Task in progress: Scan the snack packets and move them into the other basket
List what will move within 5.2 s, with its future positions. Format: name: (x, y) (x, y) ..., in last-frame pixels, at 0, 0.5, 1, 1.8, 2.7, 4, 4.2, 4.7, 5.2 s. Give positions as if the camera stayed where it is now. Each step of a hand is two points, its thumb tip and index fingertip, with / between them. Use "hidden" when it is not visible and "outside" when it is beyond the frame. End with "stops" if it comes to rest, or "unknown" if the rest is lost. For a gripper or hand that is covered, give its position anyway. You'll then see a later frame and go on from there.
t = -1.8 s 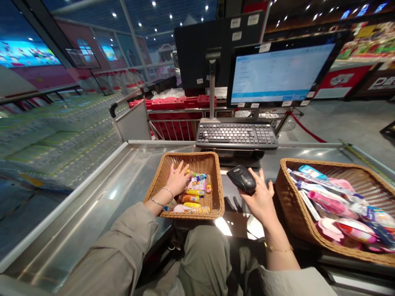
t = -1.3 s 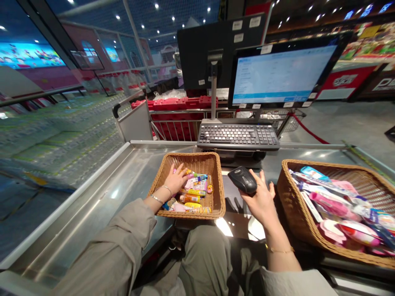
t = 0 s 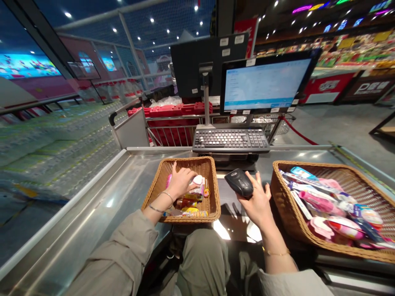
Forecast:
black handheld barcode scanner: (239, 183) (241, 183) (240, 184) (240, 185) (241, 184) (243, 184) (245, 184) (250, 184) (251, 184)
small pink and white snack packet: (195, 182) (205, 177) (216, 174) (210, 182) (213, 179) (217, 170) (220, 168) (230, 163) (232, 163)
left hand: (198, 184)/(196, 177) (206, 180)/(207, 172) (216, 178)/(216, 169) (212, 188)/(213, 175) (214, 175)/(208, 170) (208, 174)/(213, 165) (214, 169)/(217, 161) (224, 165)/(225, 158) (226, 165)/(228, 157)
right hand: (240, 192)/(238, 182) (242, 194)/(241, 181) (243, 195)/(241, 181) (242, 194)/(240, 183) (242, 195)/(241, 182) (245, 195)/(244, 187) (247, 195)/(246, 185) (251, 194)/(252, 184) (252, 194)/(253, 186)

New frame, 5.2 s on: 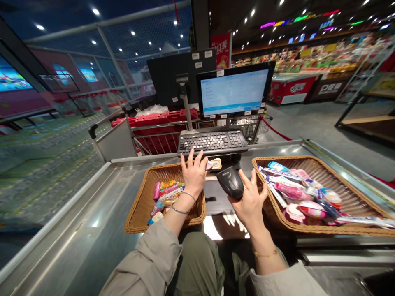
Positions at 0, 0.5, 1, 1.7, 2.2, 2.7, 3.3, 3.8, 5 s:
black handheld barcode scanner: (230, 183) (230, 183) (230, 183) (248, 180) (274, 180) (299, 182) (318, 188) (307, 186) (226, 185)
small pink and white snack packet: (214, 164) (214, 164) (213, 164) (221, 163) (240, 163) (253, 163) (292, 164) hidden hidden
left hand: (208, 167)/(209, 159) (208, 167)/(208, 159) (207, 166)/(208, 159) (215, 165)/(215, 157) (231, 167)/(233, 156) (244, 169)/(245, 156) (283, 163)/(293, 147) (242, 167)/(239, 152) (170, 189)/(170, 177)
right hand: (232, 191)/(233, 184) (232, 191)/(233, 184) (231, 192)/(232, 184) (246, 189)/(253, 174) (265, 186)/(282, 175) (283, 186)/(306, 179) (297, 190)/(336, 190) (285, 189)/(320, 184) (223, 193)/(226, 182)

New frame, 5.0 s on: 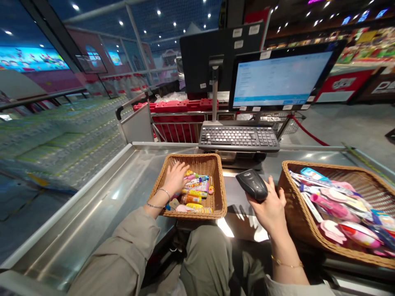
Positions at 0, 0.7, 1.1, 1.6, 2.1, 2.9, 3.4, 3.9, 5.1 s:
black handheld barcode scanner: (252, 184) (248, 185) (246, 185) (247, 185) (247, 185) (251, 185) (258, 186) (261, 186) (265, 187)
pink candy tube with green end: hidden hidden hidden hidden (201, 185) (212, 165) (225, 163) (235, 161) (240, 161)
left hand: (188, 178)/(189, 167) (195, 182)/(196, 174) (195, 183)/(196, 181) (201, 184)/(201, 185) (192, 184)/(194, 185) (203, 169)/(205, 163) (218, 168)/(218, 161) (227, 166)/(228, 159) (232, 166)/(233, 160)
right hand: (249, 192)/(252, 181) (245, 194)/(247, 183) (245, 194)/(246, 184) (246, 195)/(245, 185) (247, 194)/(246, 185) (251, 195)/(250, 186) (257, 195)/(260, 189) (264, 197)/(265, 194) (270, 200)/(268, 193)

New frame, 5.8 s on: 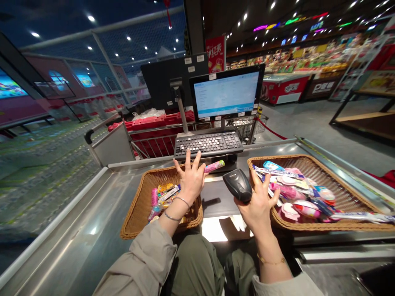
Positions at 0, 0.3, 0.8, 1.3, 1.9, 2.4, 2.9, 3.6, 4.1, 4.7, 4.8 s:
black handheld barcode scanner: (238, 184) (247, 184) (264, 183) (285, 185) (318, 192) (314, 188) (262, 170) (212, 170) (207, 177) stops
pink candy tube with green end: (214, 166) (220, 166) (234, 163) (256, 162) (281, 162) hidden hidden hidden hidden hidden hidden
left hand: (207, 172)/(207, 166) (212, 171)/(212, 165) (226, 167)/(226, 161) (245, 163)/(247, 159) (269, 159)/(271, 157) (269, 162)/(271, 148) (206, 168)/(206, 157) (172, 185)/(173, 178) (169, 197)/(171, 192) stops
right hand: (238, 194)/(240, 189) (246, 193)/(248, 188) (258, 190)/(269, 180) (271, 188)/(297, 178) (300, 191)/(338, 195) (297, 189)/(323, 187) (253, 177)/(267, 166) (215, 179)/(214, 173) (211, 186)/(208, 181) stops

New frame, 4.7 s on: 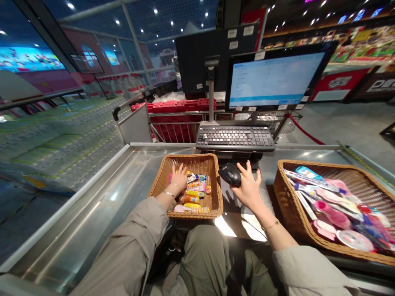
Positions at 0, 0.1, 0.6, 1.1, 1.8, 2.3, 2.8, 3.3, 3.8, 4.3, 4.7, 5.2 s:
black handheld barcode scanner: (230, 173) (230, 173) (231, 173) (232, 173) (240, 168) (246, 166) (246, 167) (245, 168) (243, 168) (248, 167) (265, 164) (309, 164)
long white candy stick pack with blue end: (193, 178) (193, 178) (199, 186) (200, 178) (209, 160) (224, 155) (229, 153) (228, 153) (227, 152) (230, 152) (242, 151) (266, 154)
left hand: (186, 181)/(188, 178) (187, 182)/(189, 178) (193, 187)/(194, 182) (193, 181)/(192, 180) (200, 165)/(199, 164) (212, 160)/(212, 158) (218, 158)/(217, 157) (218, 158)/(217, 156) (218, 158)/(217, 156) (220, 158)/(219, 156) (230, 157)/(229, 155) (252, 157)/(251, 155)
right hand: (235, 184)/(232, 178) (235, 184)/(231, 177) (236, 185)/(233, 179) (237, 184)/(234, 178) (243, 179)/(242, 173) (250, 179)/(248, 173) (251, 181)/(249, 174) (250, 182)/(246, 173) (249, 181)/(246, 173) (252, 180)/(250, 172) (268, 177)/(267, 170) (303, 175)/(307, 165)

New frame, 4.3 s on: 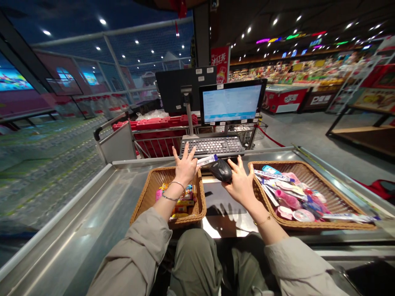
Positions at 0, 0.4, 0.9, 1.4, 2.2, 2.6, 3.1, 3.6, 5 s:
black handheld barcode scanner: (222, 170) (234, 166) (261, 162) (290, 162) (295, 164) (248, 162) (214, 175) (208, 179) hidden
long white candy stick pack with blue end: (207, 160) (215, 158) (233, 158) (249, 160) (269, 180) stops
left hand: (200, 165)/(199, 164) (207, 164)/(206, 163) (225, 162)/(223, 160) (240, 162)/(239, 160) (242, 165)/(241, 155) (197, 171)/(197, 163) (183, 186)/(186, 179) (179, 191)/(180, 189) (183, 195)/(180, 193)
right hand: (226, 180)/(224, 174) (237, 176)/(236, 171) (259, 171)/(261, 163) (284, 171)/(289, 165) (287, 173)/(295, 165) (246, 171)/(248, 163) (218, 184)/(217, 179) (213, 187)/(212, 184) unknown

